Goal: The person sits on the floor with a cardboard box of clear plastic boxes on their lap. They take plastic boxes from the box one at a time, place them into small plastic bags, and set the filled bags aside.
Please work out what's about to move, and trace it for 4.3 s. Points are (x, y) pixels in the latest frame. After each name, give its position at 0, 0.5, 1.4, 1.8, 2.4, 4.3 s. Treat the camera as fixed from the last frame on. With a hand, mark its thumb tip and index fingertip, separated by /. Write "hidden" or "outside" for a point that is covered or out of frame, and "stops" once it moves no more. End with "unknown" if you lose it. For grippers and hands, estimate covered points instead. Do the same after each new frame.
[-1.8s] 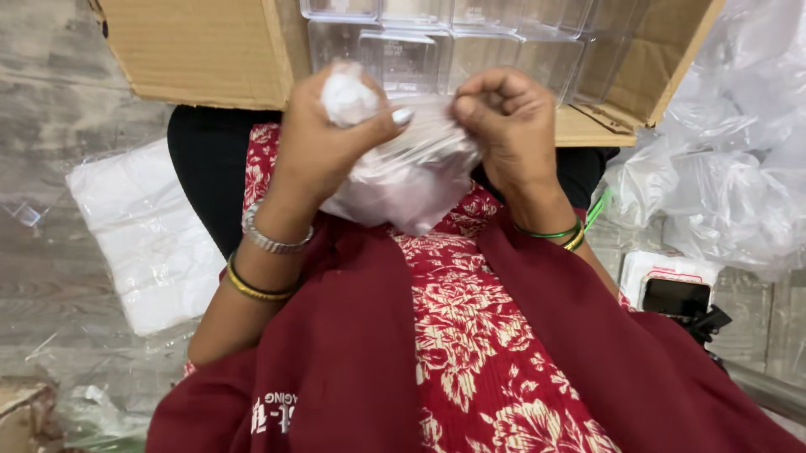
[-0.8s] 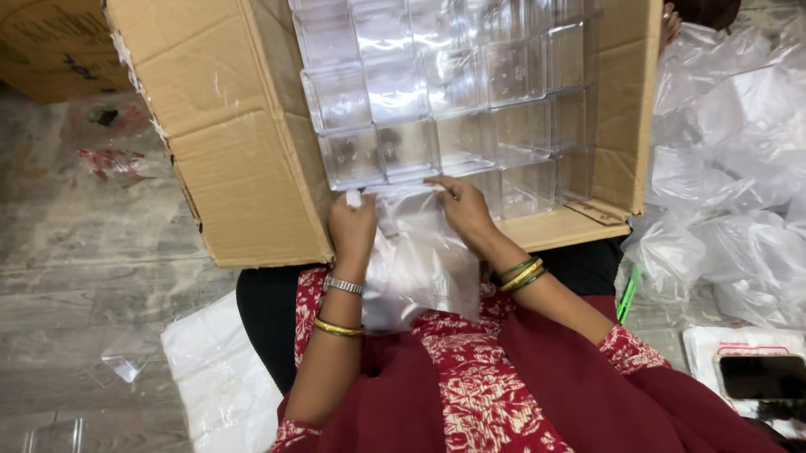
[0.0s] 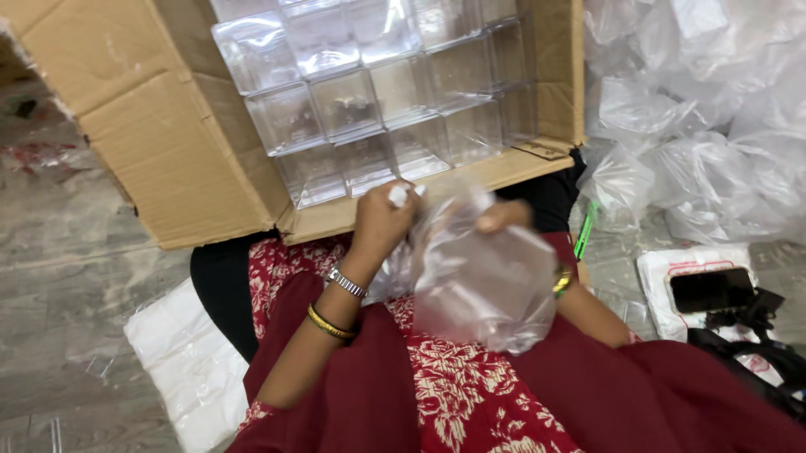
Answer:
bunch of thin white plastic bags: (393, 258) (284, 196) (318, 200) (320, 200) (325, 211) (347, 208)
small translucent plastic bag: (481, 274) (731, 163) hidden hidden hidden hidden
clear plastic box: (479, 277) (730, 163) hidden hidden hidden hidden
clear plastic box: hidden hidden hidden (486, 82) (452, 101) hidden
left hand: (415, 188)/(410, 185) (263, 70)/(243, 81) (309, 76)/(266, 77) (317, 72)/(271, 69) (305, 79)/(281, 84) (340, 148)/(324, 114)
right hand: (477, 235)/(464, 222) (704, 113)/(722, 127) unknown

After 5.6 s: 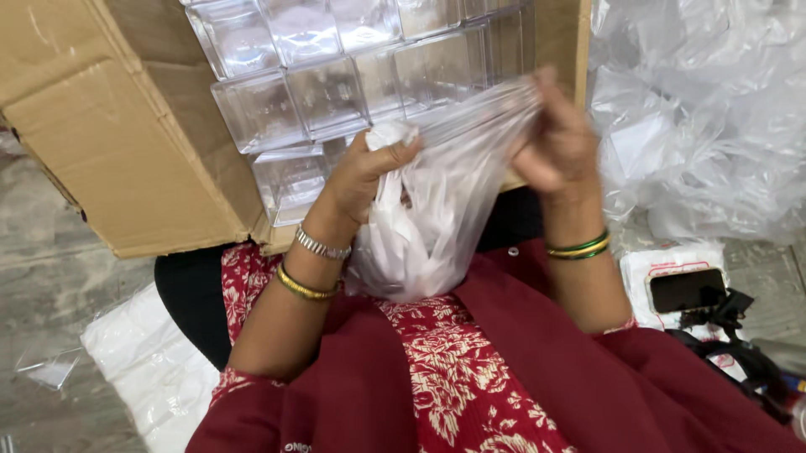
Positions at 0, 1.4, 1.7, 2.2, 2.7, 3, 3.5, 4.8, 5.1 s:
bunch of thin white plastic bags: (403, 226) (401, 242) (387, 233) (379, 228) (349, 237) (356, 243) (353, 244) (376, 225) (380, 237)
small translucent plastic bag: (466, 164) (524, 208) (672, 155) (686, 115) hidden hidden hidden hidden hidden
clear plastic box: hidden (524, 203) (665, 150) hidden hidden hidden hidden hidden hidden
small translucent plastic bag: hidden hidden hidden hidden hidden hidden (348, 261) (399, 196) (406, 247)
clear plastic box: hidden hidden hidden hidden hidden hidden hidden (411, 143) (447, 201)
left hand: (406, 134)/(411, 126) (434, 164)/(421, 142) (354, 153)/(371, 137) (365, 159)/(353, 141) (346, 165)/(329, 141) (356, 179)/(338, 156) (361, 169)/(353, 158) (372, 136)/(373, 150) (398, 151)/(404, 157)
right hand: (531, 83)/(523, 95) (566, 184)/(551, 164) (715, 150)/(730, 161) (753, 88)/(799, 116) (621, 63)/(641, 59) (380, 178)/(386, 160) (425, 148)/(422, 137) (456, 123)/(454, 102) (457, 145)/(414, 135)

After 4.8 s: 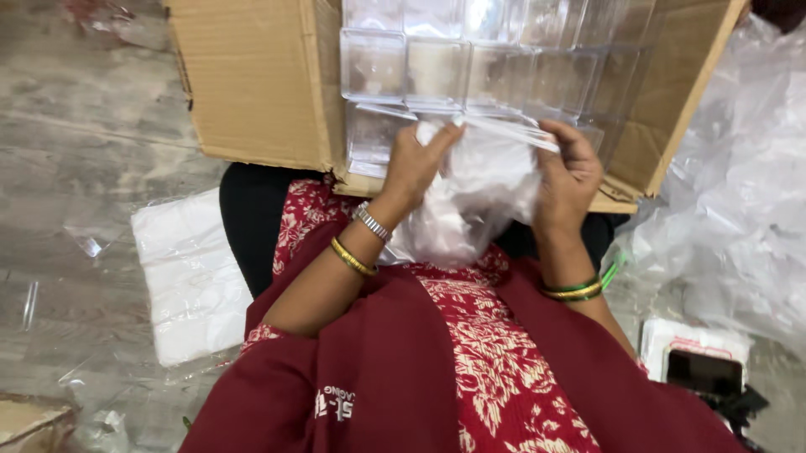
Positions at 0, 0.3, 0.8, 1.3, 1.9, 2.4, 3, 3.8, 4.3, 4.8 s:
bunch of thin white plastic bags: (435, 208) (442, 216) (391, 219) (291, 201) (285, 216) (268, 218) (220, 204) (265, 209) (296, 188) (288, 200)
large open cardboard box: (491, 57) (491, 57) (491, 57) (491, 57) (491, 17) (488, 19) (492, 3) (491, 10) outside (501, 15)
small translucent plastic bag: (489, 176) (494, 214) (483, 302) (793, 229) (802, 247) (802, 247) hidden hidden hidden hidden
clear plastic box: (494, 145) (513, 203) (486, 283) (785, 226) (774, 235) (764, 243) hidden hidden hidden hidden
left hand: (462, 128)/(456, 140) (487, 144)/(488, 152) (481, 165)/(470, 158) (309, 105)/(251, 91) (331, 115)/(289, 108) (326, 120)/(267, 86) (310, 92)/(289, 95) (339, 97)/(289, 49) (358, 109)/(317, 55) (359, 116)/(283, 76)
right hand: (539, 141)/(543, 122) (538, 157)/(499, 139) (548, 246)/(479, 208) (781, 229)/outside outside (627, 122)/(661, 91) (602, 112)/(631, 89) (633, 112)/(654, 96) (658, 121)/(683, 96) (660, 125)/(679, 113)

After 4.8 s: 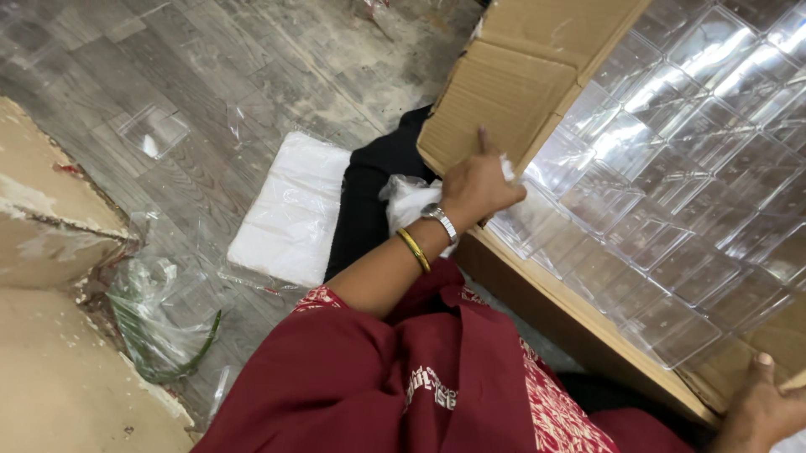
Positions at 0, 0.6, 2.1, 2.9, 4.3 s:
bunch of thin white plastic bags: (416, 208) (422, 217) (531, 277) (513, 271) (499, 275)
large open cardboard box: (680, 189) (688, 185) (649, 265) stops
small translucent plastic bag: hidden hidden (565, 249) (542, 286) (549, 277)
clear plastic box: hidden hidden hidden (605, 257) (570, 246)
left hand: (519, 186)/(484, 122) (494, 204)/(494, 192) (555, 244)/(560, 207) (540, 242)/(530, 221) (559, 215)/(548, 219)
right hand: (757, 363)/(780, 365) (749, 362)/(779, 364) (562, 254)/(573, 254) (608, 271)/(581, 277) (606, 269)/(624, 238)

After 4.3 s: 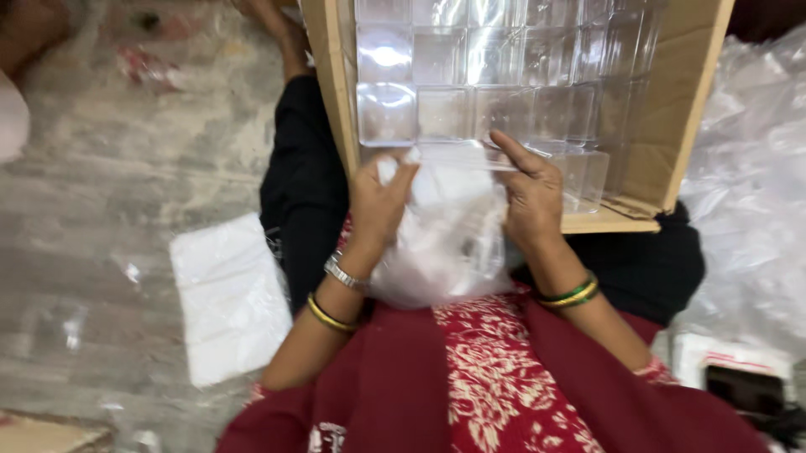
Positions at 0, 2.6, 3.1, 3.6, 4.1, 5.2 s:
bunch of thin white plastic bags: (409, 245) (277, 71) (269, 88) (273, 90) (277, 85) (390, 246)
large open cardboard box: (497, 63) outside (493, 3) outside outside (538, 143)
clear plastic box: hidden outside (446, 176) stops
clear plastic box: hidden hidden hidden hidden outside (469, 200)
left hand: (418, 160)/(416, 168) (335, 7)/(317, 22) (328, 10)/(311, 1) outside outside (453, 213)/(451, 156)
right hand: (495, 172)/(491, 134) outside (477, 217)/(448, 204) unknown

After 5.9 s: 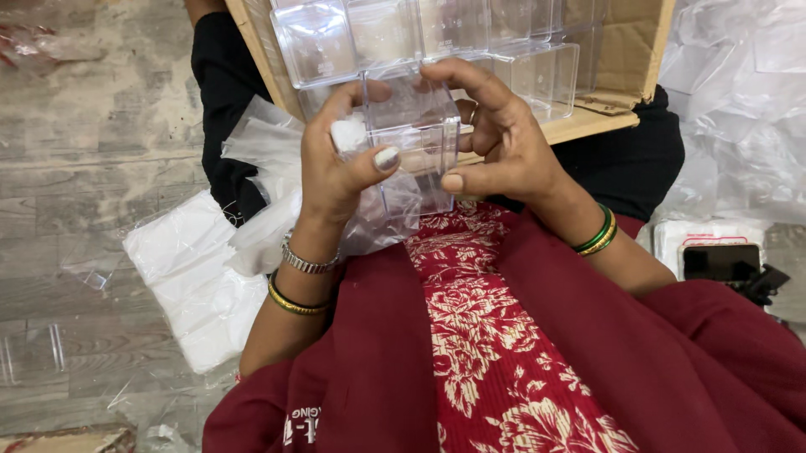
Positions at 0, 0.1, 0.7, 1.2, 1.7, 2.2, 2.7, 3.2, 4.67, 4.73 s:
bunch of thin white plastic bags: (334, 201) (336, 203) (336, 200) (297, 225) (308, 217) (321, 214) (351, 210) (347, 204) (302, 214) (302, 223)
clear plastic box: (390, 107) (390, 107) (390, 107) (390, 107) (389, 107) (389, 106) (400, 140) (400, 134) (380, 115) (380, 118)
clear plastic box: (411, 141) (414, 143) (416, 147) (479, 103) (461, 90) (471, 84) hidden hidden hidden hidden
left hand: (390, 155)/(384, 87) (394, 161)/(388, 92) (400, 172)/(392, 99) (365, 157)/(343, 124) (380, 150)/(355, 126) (387, 133)/(367, 113) (380, 126)/(375, 74) (375, 121)/(370, 67) (377, 145)/(341, 137) (372, 148)/(333, 137)
right hand: (447, 183)/(435, 76) (454, 185)/(441, 80) (452, 209)/(443, 103) (470, 113)/(495, 38) (448, 124)/(445, 45) (467, 99)/(481, 29) (449, 157)/(454, 23) (435, 179)/(427, 56) (428, 136)/(452, 58) (434, 131)/(462, 50)

